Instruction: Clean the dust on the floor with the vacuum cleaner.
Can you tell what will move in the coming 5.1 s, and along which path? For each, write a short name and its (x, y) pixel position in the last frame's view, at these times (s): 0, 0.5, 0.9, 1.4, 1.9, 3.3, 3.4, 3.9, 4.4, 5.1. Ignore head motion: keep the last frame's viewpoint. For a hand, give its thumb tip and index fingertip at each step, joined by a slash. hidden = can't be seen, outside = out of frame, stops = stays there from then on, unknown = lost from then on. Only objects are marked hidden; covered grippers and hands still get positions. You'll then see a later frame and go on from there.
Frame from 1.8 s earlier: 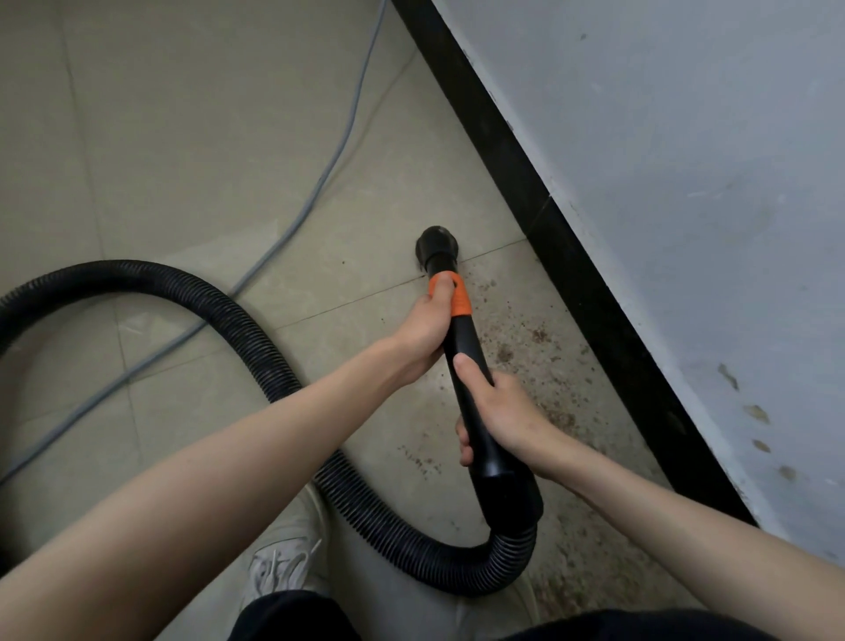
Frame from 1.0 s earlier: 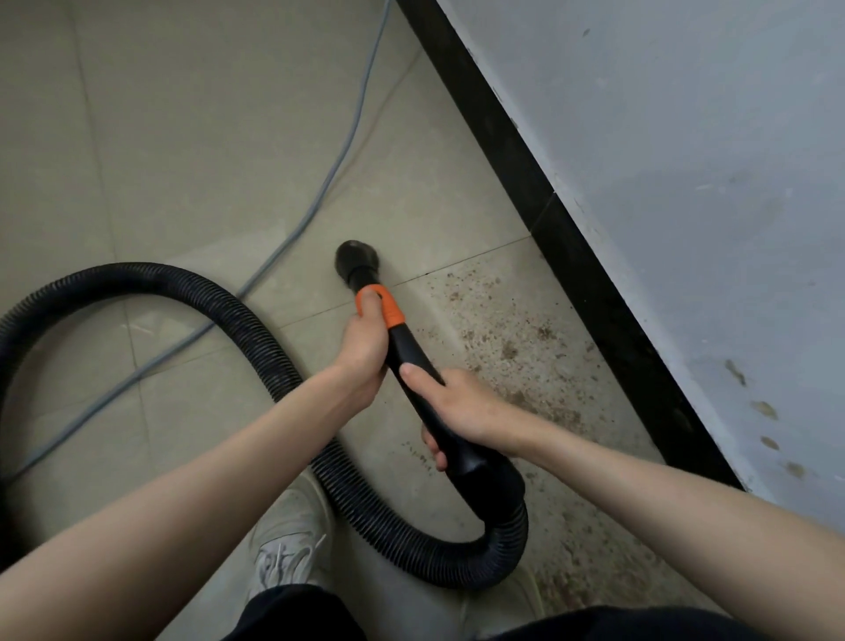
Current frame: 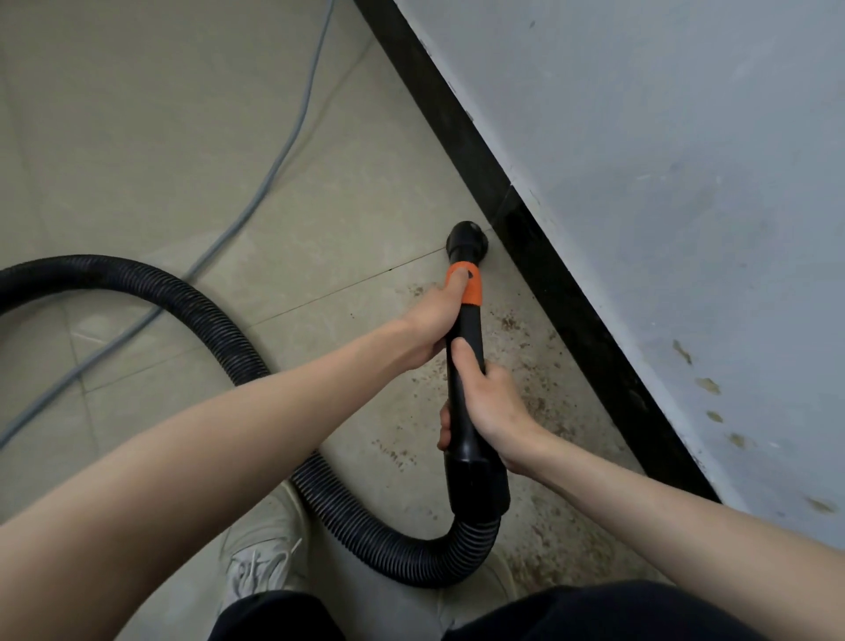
black vacuum hose wand with orange collar and brush nozzle: (466, 330) (418, 303) (388, 178) hidden hidden hidden hidden outside (589, 161) (417, 410)
left hand: (465, 267)/(473, 304) (409, 244)/(419, 278) (384, 134)/(402, 161) unknown
right hand: (447, 340)/(443, 387) (402, 315)/(410, 364) (370, 196)/(379, 255) unknown

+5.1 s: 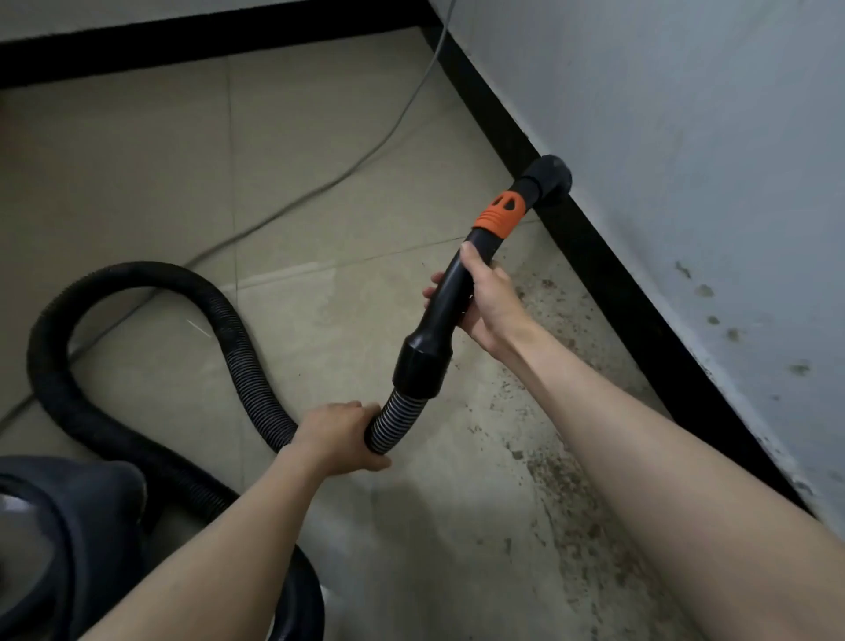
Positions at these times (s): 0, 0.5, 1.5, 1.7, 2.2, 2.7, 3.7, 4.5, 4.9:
black vacuum hose wand with orange collar and brush nozzle: (467, 264) (458, 299) (399, 328) (400, 326) (375, 331) (351, 330) (408, 300) (452, 281) (460, 285)
left hand: (395, 455)/(380, 416) (405, 517)/(409, 483) (320, 491)/(339, 476) (338, 311)/(347, 319) (402, 289)/(394, 311) (375, 284)/(363, 289) (433, 273)/(428, 285) (465, 269)/(451, 292) (467, 279)/(452, 298)
right hand: (457, 248)/(452, 261) (444, 289)/(447, 305) (367, 342)/(375, 352) (368, 342)/(376, 354) (349, 361)/(349, 365) (381, 287)/(372, 298) (451, 257)/(450, 260) (485, 253)/(487, 256) (491, 264)/(490, 266)

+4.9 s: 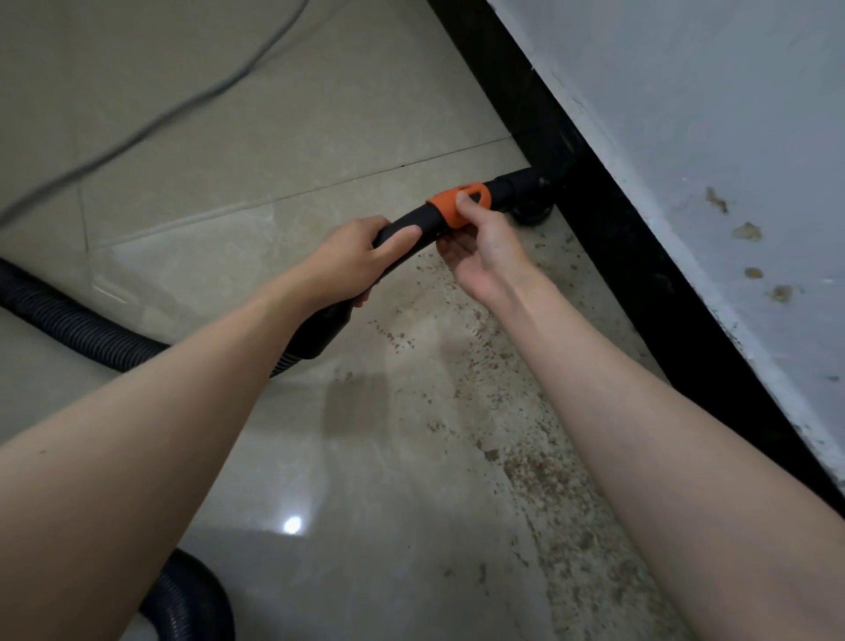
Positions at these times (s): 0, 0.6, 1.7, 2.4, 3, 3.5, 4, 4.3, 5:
black vacuum hose wand with orange collar and brush nozzle: (407, 234) (375, 230) (258, 312) (310, 156) hidden hidden hidden hidden hidden
left hand: (415, 225)/(397, 253) (383, 230)/(365, 242) (258, 317)/(243, 333) (299, 188)/(289, 191) unknown
right hand: (450, 201)/(448, 203) (423, 205)/(423, 209) (302, 282)/(307, 283) (392, 169)/(345, 205) unknown

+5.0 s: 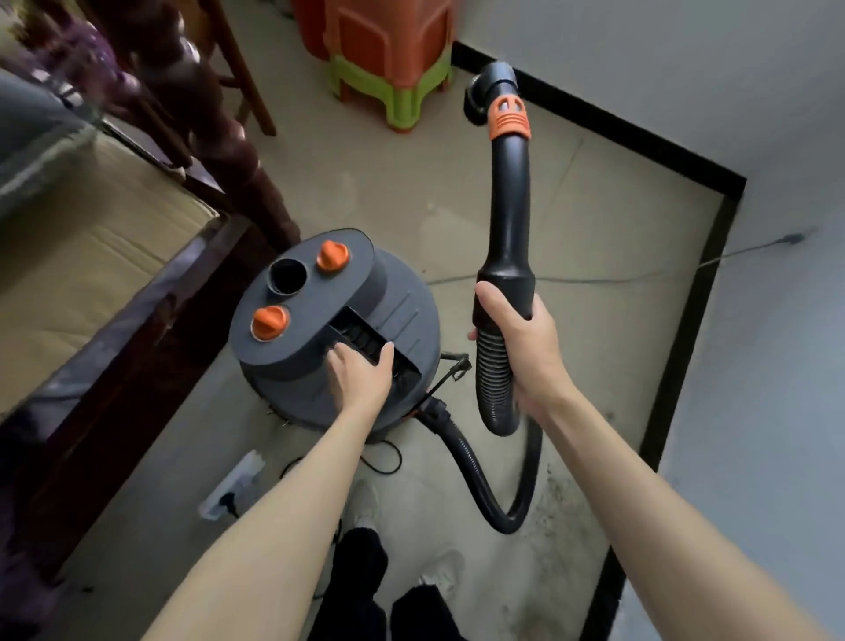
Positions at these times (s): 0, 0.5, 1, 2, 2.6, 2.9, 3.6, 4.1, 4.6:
black vacuum hose wand with orange collar and brush nozzle: (510, 182) (460, 219) (436, 223) (411, 275) (381, 302) (426, 307) outside outside outside
gray canister vacuum cleaner with orange knobs: (341, 333) (345, 342) (349, 345) (357, 380) (350, 369) (333, 363) (385, 357) stops
left hand: (387, 342)/(332, 344) (395, 335)/(314, 325) (387, 339)/(306, 331) (348, 428)/(294, 368) (304, 435)/(268, 360) (278, 427)/(249, 355) outside/(811, 639) outside outside
right hand: (474, 290)/(483, 296) (439, 294)/(443, 307) (421, 297)/(429, 312) (398, 345)/(396, 357) (365, 392)/(369, 401) (386, 394)/(391, 403) outside/(620, 621) outside outside

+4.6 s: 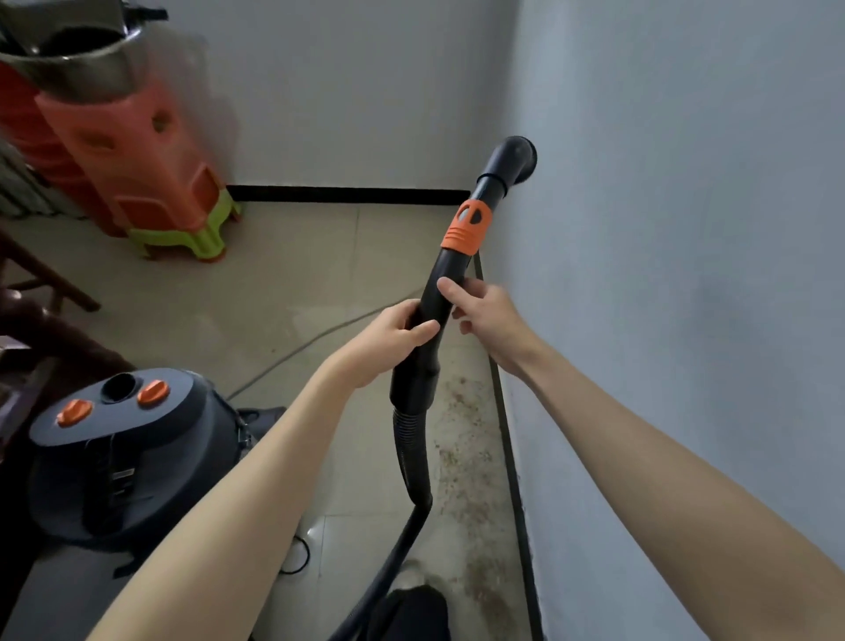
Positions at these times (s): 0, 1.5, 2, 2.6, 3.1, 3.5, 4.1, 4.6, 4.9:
black vacuum hose wand with orange collar and brush nozzle: (446, 278) (402, 383) (395, 395) (399, 387) (382, 411) (376, 440) (380, 451) (360, 440) (363, 434)
left hand: (435, 323)/(443, 313) (388, 365)/(396, 374) (397, 372)/(397, 380) (402, 359)/(403, 368) (391, 383)/(389, 391) (381, 413)/(380, 426) (385, 427)/(382, 433) (356, 414)/(351, 418) (361, 409)/(354, 412)
right hand: (439, 279)/(432, 291) (395, 383)/(402, 384) (399, 417)/(404, 425) (399, 415)/(404, 416) (376, 438)/(379, 440) (375, 466)/(381, 466) (380, 472)/(385, 481) (365, 457)/(369, 466) (368, 451)/(374, 460)

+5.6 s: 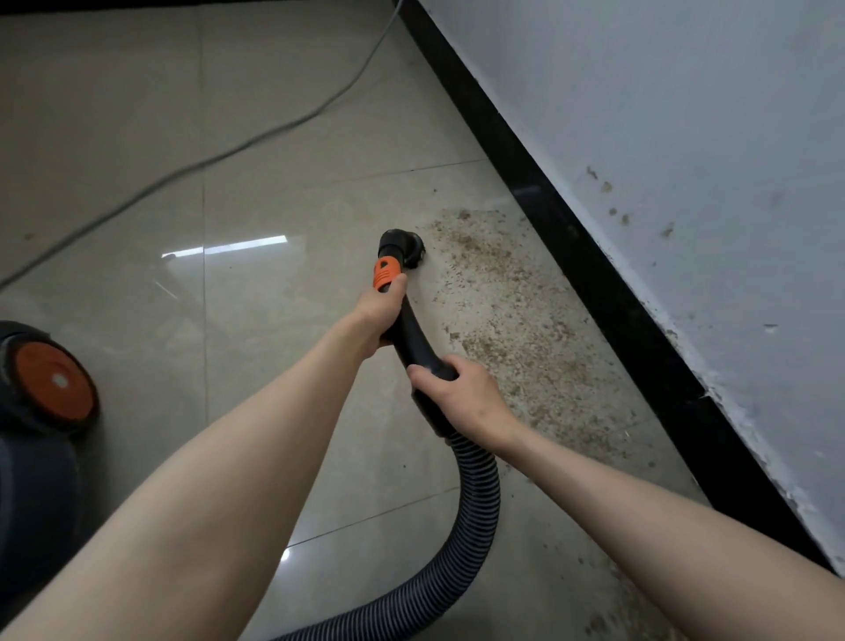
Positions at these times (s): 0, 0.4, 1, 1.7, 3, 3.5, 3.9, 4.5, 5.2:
black vacuum hose wand with orange collar and brush nozzle: (403, 324) (400, 299) (431, 237) (435, 208) (474, 192) (494, 230) (526, 257) (522, 256) (509, 253)
left hand: (404, 276)/(400, 297) (392, 259)/(391, 283) (394, 276)/(371, 260) (395, 311)/(370, 278) (395, 313)/(367, 283) (382, 327)/(364, 296) (443, 274)/(440, 286) (530, 234)/(521, 258) (522, 232)/(510, 250)
right hand: (406, 365)/(423, 382) (403, 328)/(418, 344) (432, 263)/(435, 281) (441, 237)/(428, 264) (469, 212)/(460, 237) (490, 251)/(493, 273) (524, 281)/(522, 303) (524, 281)/(497, 309) (511, 281)/(484, 304)

